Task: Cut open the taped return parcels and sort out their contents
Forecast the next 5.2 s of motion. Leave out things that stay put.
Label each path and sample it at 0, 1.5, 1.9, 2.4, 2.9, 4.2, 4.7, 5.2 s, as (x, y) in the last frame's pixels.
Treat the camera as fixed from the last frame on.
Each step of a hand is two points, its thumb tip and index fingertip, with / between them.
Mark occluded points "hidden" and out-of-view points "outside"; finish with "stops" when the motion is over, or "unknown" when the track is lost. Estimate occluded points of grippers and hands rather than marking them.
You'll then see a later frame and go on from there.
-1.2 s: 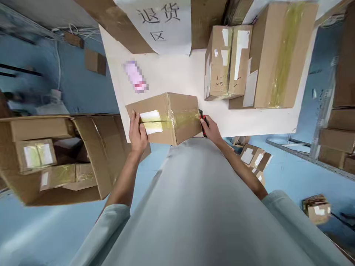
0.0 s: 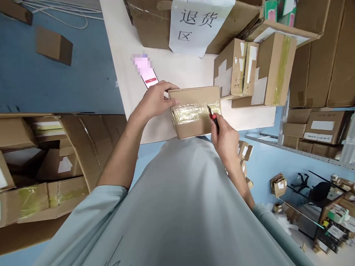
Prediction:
long taped cardboard parcel: (195, 112) (195, 111) (197, 111) (200, 110) (194, 110) (180, 113) (178, 116) (183, 114)
red and black utility knife: (214, 120) hidden (221, 129) (243, 119) (233, 109) (231, 122) (224, 113) (226, 117)
left hand: (179, 102)/(180, 91) (178, 103)/(177, 92) (190, 100)/(180, 86) (221, 111)/(220, 107) (219, 111)/(217, 107) (188, 121)/(190, 106) (164, 124)/(160, 112) (193, 118)/(172, 111)

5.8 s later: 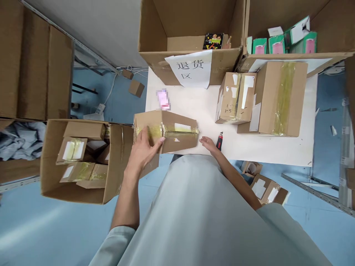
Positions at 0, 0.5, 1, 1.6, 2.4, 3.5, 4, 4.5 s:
long taped cardboard parcel: (166, 132) (172, 135) (186, 137) (186, 139) (187, 139) (188, 132) (184, 132) (182, 138)
left hand: (162, 137)/(147, 125) (147, 137)/(150, 130) (165, 140)/(165, 134) (164, 137)/(166, 134) (168, 156)/(165, 145) (216, 137)/(211, 135) (202, 137)/(198, 145) (185, 130)/(188, 111)
right hand: (199, 139)/(199, 136) (199, 142)/(200, 139) (209, 140)/(212, 130) (204, 127)/(205, 124) (211, 116)/(209, 116) (210, 117)/(208, 117) (202, 128)/(203, 131) (199, 135)/(198, 137)

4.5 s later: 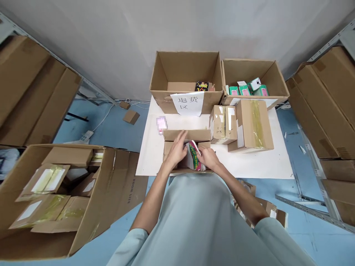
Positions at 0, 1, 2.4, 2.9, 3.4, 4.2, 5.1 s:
long taped cardboard parcel: (186, 151) (195, 166) stops
pink children's book: (195, 156) (196, 122) (202, 121) (202, 118) (202, 123) (200, 139) (202, 129)
left hand: (186, 148)/(188, 131) (182, 130)/(182, 127) (195, 134)/(190, 129) (215, 142)/(217, 135) (194, 126)/(187, 118) (182, 134)/(181, 132) (182, 129)/(177, 127)
right hand: (198, 152)/(197, 155) (228, 90)/(225, 88) (227, 120)/(220, 116) (210, 125)/(208, 132) (229, 125)/(223, 129) (226, 138)/(219, 133) (226, 132)/(224, 129)

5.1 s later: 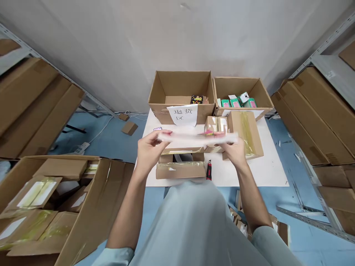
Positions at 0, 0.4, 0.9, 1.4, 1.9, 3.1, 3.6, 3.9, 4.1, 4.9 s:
long taped cardboard parcel: (180, 164) (180, 164) (180, 164) (180, 164) (181, 159) (191, 193) outside outside outside hidden
pink children's book: (197, 138) (193, 133) (193, 151) (197, 98) stops
left hand: (174, 137)/(171, 135) (172, 132)/(170, 138) (181, 147)/(178, 139) (184, 108)/(178, 97) (162, 160)/(161, 156) (172, 178)/(173, 166) (250, 228)/(253, 215) outside outside (236, 188)/(233, 178)
right hand: (213, 139)/(213, 137) (215, 131)/(212, 139) (208, 142)/(205, 137) (211, 100)/(210, 102) (204, 162)/(207, 153) (215, 211)/(222, 195) outside outside outside (267, 206)/(263, 195)

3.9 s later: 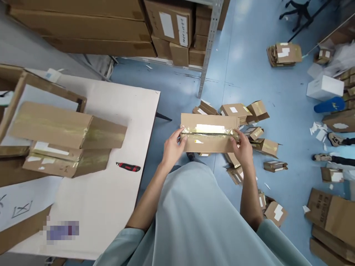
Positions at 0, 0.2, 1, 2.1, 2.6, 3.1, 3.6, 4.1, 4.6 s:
long taped cardboard parcel: (210, 133) (223, 132) hidden hidden hidden hidden hidden hidden hidden
small taped parcel with white labels and handwriting: (65, 160) (65, 160) (65, 160) (65, 160) (58, 177) (79, 200) (97, 199) (94, 211) (93, 203)
left hand: (186, 137)/(186, 127) (197, 134)/(195, 120) (111, 169)/(110, 163) (75, 184)/(84, 184) (79, 191)/(89, 190) (80, 233)/(90, 227) (104, 229)/(103, 220) (97, 236)/(100, 230) (83, 230)/(90, 225)
right hand: (232, 138)/(233, 130) (244, 137)/(249, 130) (138, 140)/(136, 136) (87, 172)/(82, 161) (80, 176)/(76, 167) (74, 197)/(68, 189) (88, 189)/(87, 179) (99, 202)/(109, 190) (93, 190)/(101, 181)

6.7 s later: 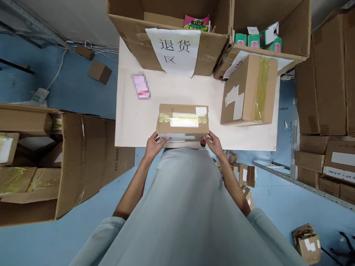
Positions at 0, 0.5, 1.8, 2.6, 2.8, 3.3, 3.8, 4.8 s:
small taped parcel with white labels and handwriting: (183, 123) (180, 124) (182, 125) (169, 124) (174, 126) (175, 124) (172, 122) (172, 122)
large parcel with yellow tape stripe: (250, 90) (250, 90) (250, 90) (250, 90) (250, 90) (250, 90) (253, 92) (269, 89)
left hand: (169, 137)/(164, 131) (163, 129)/(161, 124) (164, 131)/(162, 124) (150, 133)/(149, 130) (156, 133)/(157, 127) (157, 131)/(157, 123) (223, 115)/(219, 106) (217, 121)/(213, 115)
right hand: (203, 136)/(203, 127) (201, 127)/(199, 124) (205, 129)/(203, 129) (185, 133)/(186, 128) (196, 133)/(197, 130) (198, 133)/(198, 130) (261, 115)/(271, 111) (228, 127)/(225, 126)

